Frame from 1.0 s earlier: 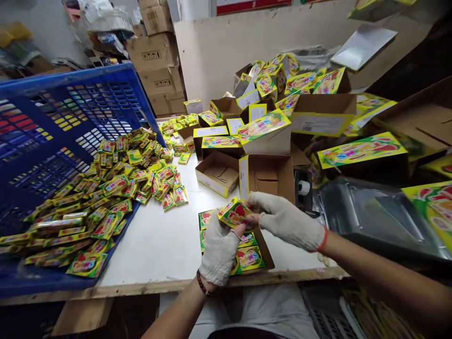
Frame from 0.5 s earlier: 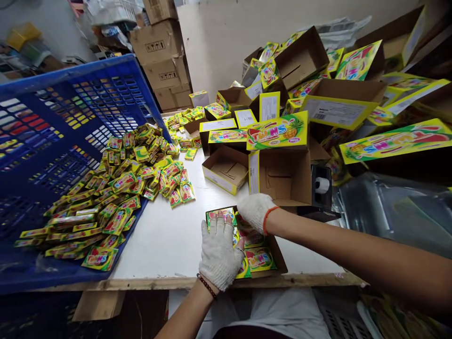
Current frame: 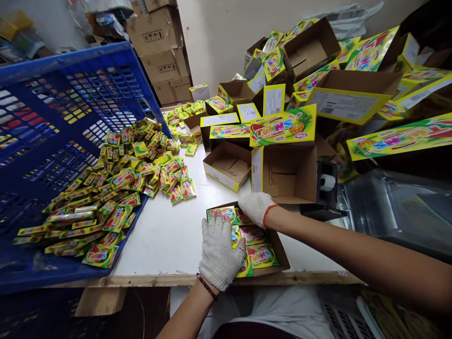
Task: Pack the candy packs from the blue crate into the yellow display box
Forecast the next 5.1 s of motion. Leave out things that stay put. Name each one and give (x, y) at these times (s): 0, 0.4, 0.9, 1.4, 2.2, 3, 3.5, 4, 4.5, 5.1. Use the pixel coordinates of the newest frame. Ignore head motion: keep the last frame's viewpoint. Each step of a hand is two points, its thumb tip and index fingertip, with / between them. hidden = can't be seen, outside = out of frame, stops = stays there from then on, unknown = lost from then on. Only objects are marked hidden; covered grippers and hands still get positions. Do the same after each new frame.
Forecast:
small stack of yellow candy packs: (244, 217) (243, 217) (243, 222) (251, 214) (252, 213) (249, 234) (245, 234) (244, 234) (244, 229) hidden
left hand: (238, 237)/(229, 221) (238, 238)/(229, 221) (236, 239)/(229, 222) (236, 239)/(230, 223) (236, 239)/(231, 227) (236, 241)/(229, 223) (236, 241)/(229, 225) (234, 240)/(229, 224) (236, 241)/(230, 222) (194, 192)/(177, 188)

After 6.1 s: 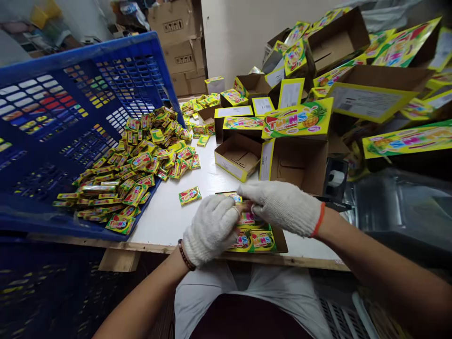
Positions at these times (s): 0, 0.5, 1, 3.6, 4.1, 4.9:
yellow-green candy pack: (237, 201) hidden hidden (265, 241) hidden hidden
left hand: (230, 222)/(237, 206) (235, 249)/(239, 227) (232, 249)/(237, 228) (254, 247)/(243, 215) (201, 190)/(198, 181) (220, 196)/(229, 179)

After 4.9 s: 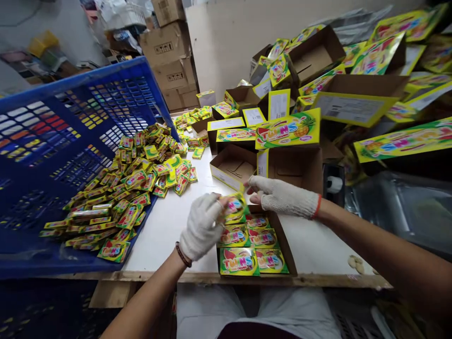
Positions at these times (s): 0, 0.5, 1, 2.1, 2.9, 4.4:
yellow-green candy pack: (234, 207) (254, 218) (250, 220) hidden hidden hidden
bunch of yellow candy packs: hidden (185, 175) (185, 175) (180, 168) (199, 229) (202, 235)
left hand: (218, 214)/(226, 197) (243, 238)/(233, 216) (244, 240)/(232, 216) (189, 172)/(178, 166) (191, 223)/(179, 211) (204, 251)/(202, 233)
right hand: (251, 203)/(246, 200) (267, 214)/(261, 211) (260, 221)/(257, 218) (255, 239)/(249, 223) (254, 237)/(251, 224) (272, 257)/(266, 248)

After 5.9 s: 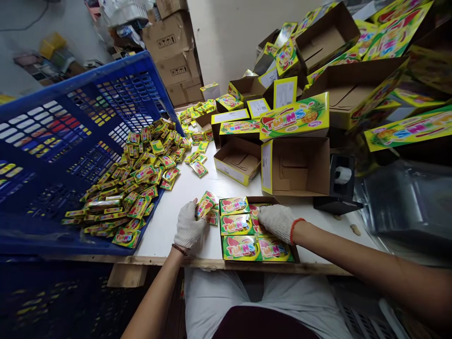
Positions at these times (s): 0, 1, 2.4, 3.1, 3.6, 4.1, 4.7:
bunch of yellow candy packs: (207, 207) (206, 216) (211, 218) (250, 201) (266, 245) (270, 247) (270, 247)
yellow-green candy pack: (209, 199) (209, 199) (209, 199) (209, 199) (214, 201) (201, 204) hidden
left hand: (204, 213)/(199, 201) (253, 235)/(237, 211) (208, 221)/(210, 212) (241, 213)/(234, 197) (215, 201)/(218, 195) (203, 210)/(194, 197) (204, 192)/(198, 181)
right hand: (266, 226)/(264, 221) (262, 203)/(260, 201) (259, 215)/(252, 209) (251, 203)/(243, 195) (264, 240)/(261, 242) (257, 226)/(252, 229) (264, 214)/(268, 218)

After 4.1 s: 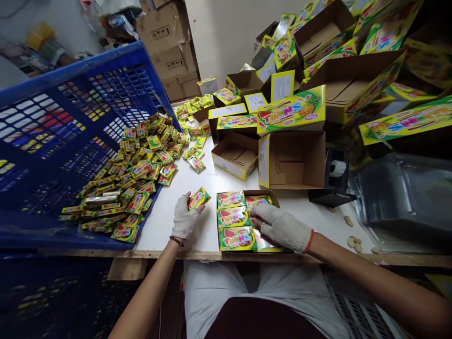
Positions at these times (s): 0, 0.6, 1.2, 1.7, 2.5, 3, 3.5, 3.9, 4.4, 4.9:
small stack of yellow candy packs: (167, 172) (167, 172) (176, 171) (200, 180) (253, 201) (251, 199) (256, 200) (252, 202) stops
left hand: (200, 204)/(191, 192) (201, 187)/(195, 176) (179, 172)/(173, 171) (239, 194)/(226, 174) (226, 189)/(220, 182) stops
right hand: (254, 218)/(249, 221) (261, 206)/(264, 211) (261, 216)/(259, 215) unknown

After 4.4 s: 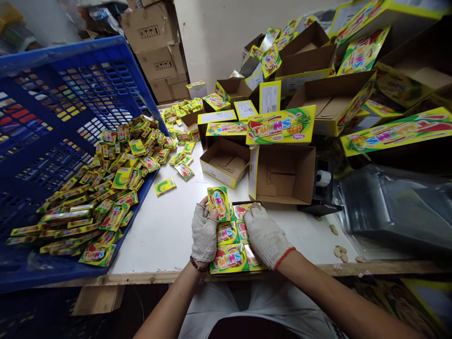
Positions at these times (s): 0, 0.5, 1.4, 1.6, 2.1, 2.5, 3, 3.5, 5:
yellow-green candy pack: (165, 186) (165, 186) (164, 187) (169, 192) (197, 223) (200, 225) (199, 227) (241, 229) hidden
left hand: (218, 207)/(211, 196) (218, 206)/(210, 195) (179, 192)/(174, 181) (175, 197)/(174, 187) (192, 218)/(195, 206) (191, 222)/(200, 210) (189, 223)/(199, 215) (237, 225)/(239, 234) (189, 161)/(187, 162)
right hand: (251, 224)/(247, 217) (251, 229)/(244, 219) (253, 238)/(257, 249) (251, 237)/(252, 244) (250, 234)/(246, 238) (268, 229)/(261, 228) (248, 241)/(243, 223) (245, 229)/(239, 199) (244, 235)/(242, 210)

